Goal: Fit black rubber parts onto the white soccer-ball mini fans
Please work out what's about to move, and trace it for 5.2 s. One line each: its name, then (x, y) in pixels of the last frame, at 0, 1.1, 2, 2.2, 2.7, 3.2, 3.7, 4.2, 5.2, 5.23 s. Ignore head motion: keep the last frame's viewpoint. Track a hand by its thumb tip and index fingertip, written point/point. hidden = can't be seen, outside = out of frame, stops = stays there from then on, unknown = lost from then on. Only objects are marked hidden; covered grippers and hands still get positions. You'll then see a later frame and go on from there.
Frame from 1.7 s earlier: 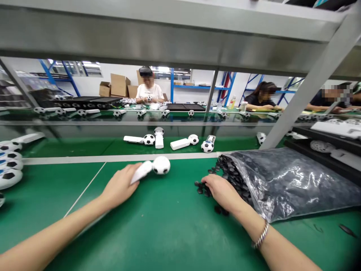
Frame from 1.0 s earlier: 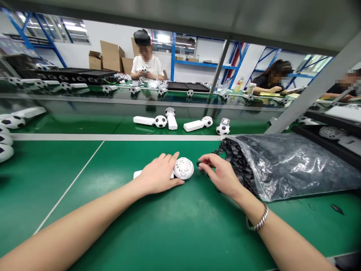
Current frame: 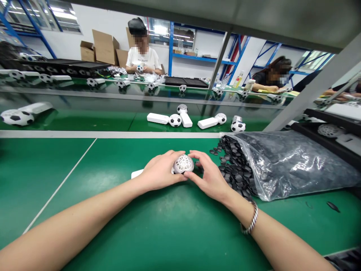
black rubber pentagon piece: (184, 174) (176, 170) (174, 168) (174, 169) (174, 170) hidden hidden hidden hidden hidden
black rubber pentagon piece: hidden (195, 164) (187, 172) (185, 172) (185, 174) (178, 177) stops
black rubber pentagon piece: hidden hidden hidden hidden hidden (202, 169) (200, 169) (202, 162) (189, 179) (188, 179)
left hand: (188, 176)/(186, 153) (170, 165)/(186, 154) (191, 179)/(187, 156) (189, 177)/(188, 157) (187, 182)/(187, 157) (184, 185)/(192, 162) (180, 185)/(192, 163) (180, 186)/(192, 164) (188, 187)/(194, 165) (189, 187)/(194, 165)
right hand: (187, 173)/(187, 158) (196, 165)/(192, 163) (189, 172)/(190, 165) (187, 172)/(186, 157) (204, 164)/(203, 161) (208, 168)/(203, 169) (204, 169)/(197, 166) (205, 163)/(199, 161) (192, 178)/(191, 178) (191, 179)/(191, 178)

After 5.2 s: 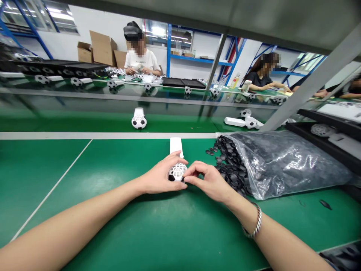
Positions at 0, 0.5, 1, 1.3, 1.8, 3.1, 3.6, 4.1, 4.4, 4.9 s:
white soccer-ball mini fan: (177, 164) (178, 164) (177, 162) (181, 166) (182, 168) (168, 132) (126, 124) stops
white soccer-ball mini fan: hidden hidden hidden hidden hidden outside outside outside (42, 169) (175, 162)
black rubber pentagon piece: (183, 179) (184, 178) (180, 177) (171, 177) (167, 175) hidden hidden hidden hidden hidden
black rubber pentagon piece: hidden hidden (195, 168) (197, 170) (189, 173) hidden hidden hidden hidden hidden
left hand: (184, 187)/(189, 166) (182, 181)/(188, 167) (184, 184)/(185, 163) (179, 184)/(184, 164) (175, 182)/(184, 164) (155, 143)/(152, 130) (93, 143)/(76, 126) outside (67, 176)/(65, 154) (183, 174)/(181, 148)
right hand: (186, 179)/(185, 179) (184, 178)/(191, 176) (196, 171)/(195, 168) (198, 172)/(196, 169) (193, 174)/(187, 172) (198, 165)/(201, 156) unknown

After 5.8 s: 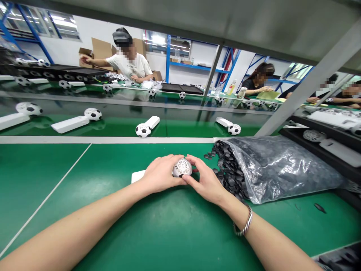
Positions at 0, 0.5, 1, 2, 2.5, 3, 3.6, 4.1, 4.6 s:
white soccer-ball mini fan: (177, 169) (178, 172) (177, 168) (179, 167) (180, 167) (180, 164) (183, 169) stops
black rubber pentagon piece: hidden hidden (196, 170) (186, 176) (186, 176) (180, 175) (177, 180) (176, 179) (175, 178)
black rubber pentagon piece: hidden hidden hidden hidden hidden hidden (200, 170) (201, 168) (193, 173)
left hand: (189, 180)/(187, 159) (181, 186)/(184, 162) (170, 169)/(189, 160) (190, 182)/(189, 161) (192, 180)/(189, 163) (187, 184)/(188, 158) (184, 190)/(194, 169) (186, 186)/(194, 167) (182, 185)/(194, 170)
right hand: (185, 177)/(185, 159) (194, 182)/(196, 176) (197, 172)/(194, 171) (189, 176)/(189, 160) (187, 176)/(189, 165) (206, 170)/(208, 171) (200, 172)/(199, 173) (202, 163)/(201, 165) (196, 173)/(193, 170)

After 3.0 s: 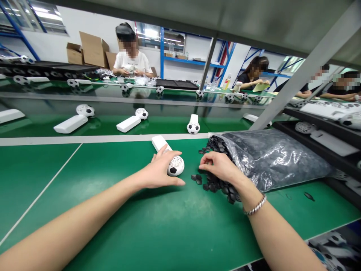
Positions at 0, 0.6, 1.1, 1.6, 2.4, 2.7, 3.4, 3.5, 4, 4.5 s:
white soccer-ball mini fan: (171, 160) (176, 165) (177, 164) (177, 163) (177, 163) (178, 163) (176, 159) (178, 160) stops
black rubber pentagon piece: hidden (194, 165) (193, 163) (186, 168) (179, 176) (180, 176) (176, 172) (172, 173) hidden hidden
left hand: (180, 180)/(181, 154) (177, 186)/(188, 164) (179, 182)/(187, 162) (175, 181)/(187, 165) (177, 181)/(185, 164) (177, 179)/(186, 166) (181, 180)/(180, 160) (177, 177)/(180, 160) (174, 174)/(178, 156) (171, 174)/(178, 157)
right hand: (200, 165)/(202, 166) (194, 168)/(193, 168) (195, 158)/(194, 160) (188, 168)/(186, 166) (181, 178)/(184, 180) (180, 175)/(186, 178) (193, 176)/(194, 175) (189, 180)/(190, 173) (187, 182)/(187, 180) (189, 180)/(189, 183)

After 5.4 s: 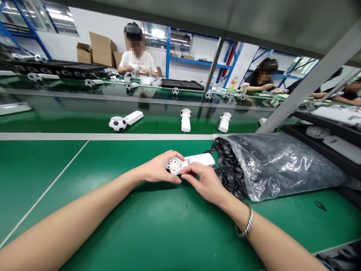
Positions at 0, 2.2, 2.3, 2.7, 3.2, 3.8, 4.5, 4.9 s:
white soccer-ball mini fan: (185, 163) (262, 122) stops
white soccer-ball mini fan: hidden (66, 162) (108, 159) (181, 171) (176, 164) (177, 164) (177, 169) (173, 165)
black rubber pentagon piece: hidden hidden hidden (197, 160) (184, 171) (181, 171) (181, 176) (174, 171)
black rubber pentagon piece: hidden hidden hidden hidden hidden hidden (212, 164) (196, 168)
left hand: (180, 182)/(185, 162) (62, 172)/(68, 156) (106, 168)/(113, 152) (184, 184)/(183, 165) (187, 177)/(185, 152) (184, 175)/(183, 153) (173, 175)/(188, 158) (167, 168)/(187, 155)

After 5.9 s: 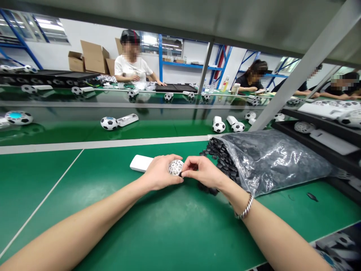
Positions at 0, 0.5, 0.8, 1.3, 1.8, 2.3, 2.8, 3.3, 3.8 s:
white soccer-ball mini fan: (171, 167) (170, 168) (174, 165) (176, 165) (176, 164) (178, 163) (181, 167) stops
black rubber pentagon piece: (181, 174) (179, 176) (172, 176) (168, 173) (167, 173) (169, 173) (171, 176) hidden hidden
black rubber pentagon piece: hidden hidden hidden (200, 169) (179, 179) (180, 175) (182, 178) (169, 174) (167, 174)
black rubber pentagon piece: hidden hidden hidden hidden hidden hidden (204, 153) (196, 157) (179, 174)
left hand: (182, 180)/(182, 159) (183, 187)/(183, 161) (177, 183)/(183, 161) (175, 183)/(184, 162) (178, 185)/(186, 164) (180, 180)/(185, 162) (185, 187)/(188, 166) (174, 181)/(179, 161) (175, 184)/(181, 164)
right hand: (183, 174)/(184, 174) (200, 165)/(201, 167) (203, 171)/(202, 169) (200, 170)/(200, 171) (183, 178)/(178, 179) (179, 175)/(185, 169) (200, 153)/(202, 153) (197, 160)/(195, 159) (182, 175)/(180, 175)

